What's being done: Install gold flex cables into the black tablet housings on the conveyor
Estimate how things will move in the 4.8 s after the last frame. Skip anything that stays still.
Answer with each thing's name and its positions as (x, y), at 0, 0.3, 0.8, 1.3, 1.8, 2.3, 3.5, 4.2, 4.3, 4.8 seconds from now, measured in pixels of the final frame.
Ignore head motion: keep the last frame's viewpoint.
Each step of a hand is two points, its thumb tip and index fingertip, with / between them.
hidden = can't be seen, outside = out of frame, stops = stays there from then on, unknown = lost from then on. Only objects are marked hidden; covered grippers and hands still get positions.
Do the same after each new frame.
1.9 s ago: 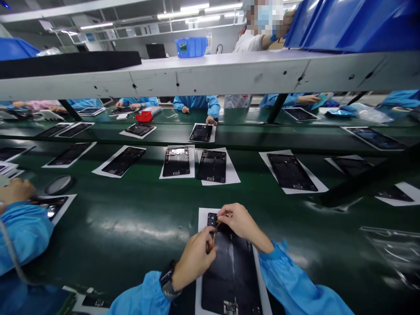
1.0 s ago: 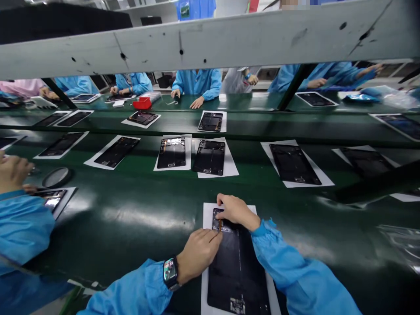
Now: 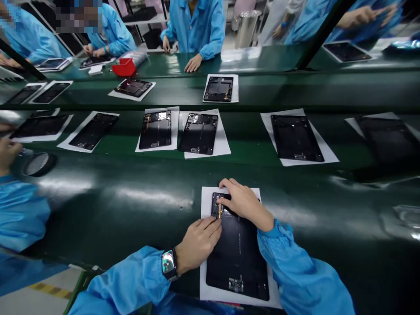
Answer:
gold flex cable: (219, 212) (227, 212) (236, 213) (245, 214) (256, 230) (260, 228) (261, 226) (267, 228) (268, 234) (271, 232)
left hand: (218, 234)/(223, 228) (227, 235)/(230, 230) (239, 237)/(241, 232) (244, 246)/(249, 235) (251, 253)/(260, 232) (254, 258)/(263, 228) (256, 257)/(264, 229) (262, 263)/(272, 231) stops
right hand: (220, 199)/(221, 189) (226, 199)/(228, 189) (234, 200)/(237, 190) (280, 222)/(272, 224) (284, 251)/(276, 247) (268, 251)/(257, 252) (267, 252)/(255, 254) (272, 254)/(262, 251) (287, 243)/(281, 242) (285, 233)/(280, 230)

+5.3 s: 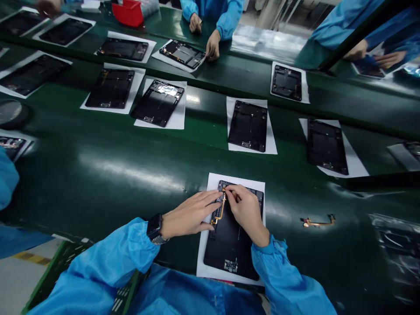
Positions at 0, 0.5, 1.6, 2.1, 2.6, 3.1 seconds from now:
black tablet housing on white paper: (234, 230) (234, 230) (234, 230) (234, 230) (234, 230) (251, 236)
black tablet housing on white paper: (157, 102) (157, 102) (140, 97) (172, 134) (182, 160) (190, 182)
gold flex cable: (222, 207) (221, 207) (226, 208) (231, 208) (231, 208) (226, 200)
left hand: (212, 230)/(225, 206) (213, 230)/(225, 206) (138, 124)/(142, 129) (164, 165)/(159, 168) unknown
right hand: (229, 191)/(224, 191) (230, 193)/(226, 193) (236, 191)/(235, 194) (288, 224)/(284, 230) outside (357, 308)/(355, 311)

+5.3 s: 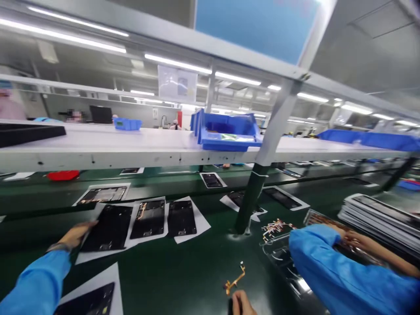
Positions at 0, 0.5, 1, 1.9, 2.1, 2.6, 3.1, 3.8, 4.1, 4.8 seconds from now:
black tablet housing on white paper: (108, 227) (141, 258) (185, 301) outside stops
gold flex cable: (235, 280) (235, 280) (235, 280) (214, 295) (182, 301) (166, 289) stops

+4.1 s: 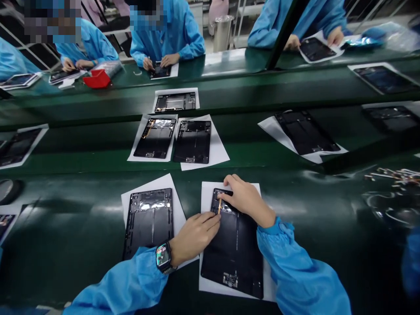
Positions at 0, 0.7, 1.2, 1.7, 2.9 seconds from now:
left hand: (216, 229)/(221, 225) (216, 230)/(221, 225) (214, 237)/(221, 226) (203, 252)/(212, 240) (204, 255)/(210, 240)
right hand: (221, 195)/(226, 186) (222, 193)/(226, 186) (243, 203)/(239, 205) (223, 231)/(220, 232) (212, 231)/(209, 230)

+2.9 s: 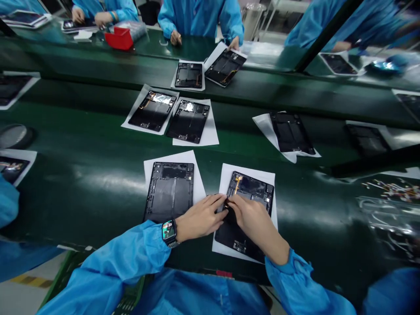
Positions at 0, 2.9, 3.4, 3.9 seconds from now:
black tablet housing on white paper: (188, 121) (173, 113) (201, 126) hidden
gold flex cable: (236, 187) (198, 104) stops
left hand: (222, 222)/(229, 211) (173, 138)/(172, 139) (186, 157)/(185, 157) unknown
right hand: (234, 203)/(229, 203) (289, 222)/(279, 217) (294, 217)/(277, 214) (304, 238)/(297, 228)

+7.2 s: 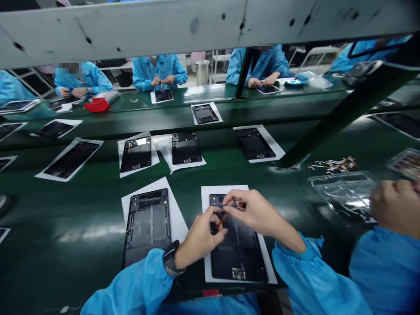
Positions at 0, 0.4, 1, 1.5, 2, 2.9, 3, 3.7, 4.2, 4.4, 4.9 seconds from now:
gold flex cable: (223, 215) (213, 207) (216, 210) stops
left hand: (225, 229)/(224, 211) (207, 220)/(210, 218) (215, 225)/(218, 222) (214, 222)/(216, 220) (215, 226)/(215, 227) (215, 227)/(217, 224) (215, 227)/(217, 224) (219, 228)/(220, 226) (220, 230)/(220, 227) (223, 232)/(221, 224) (217, 242)/(220, 226)
right hand: (226, 207)/(224, 208) (215, 197)/(215, 199) (215, 199)/(218, 195) (216, 199)/(220, 193) (216, 200)/(216, 195) (215, 199)/(216, 195) (216, 198)/(216, 193) (216, 199)/(217, 193) (216, 198)/(218, 192) (227, 193)/(220, 192) (240, 225)/(239, 224)

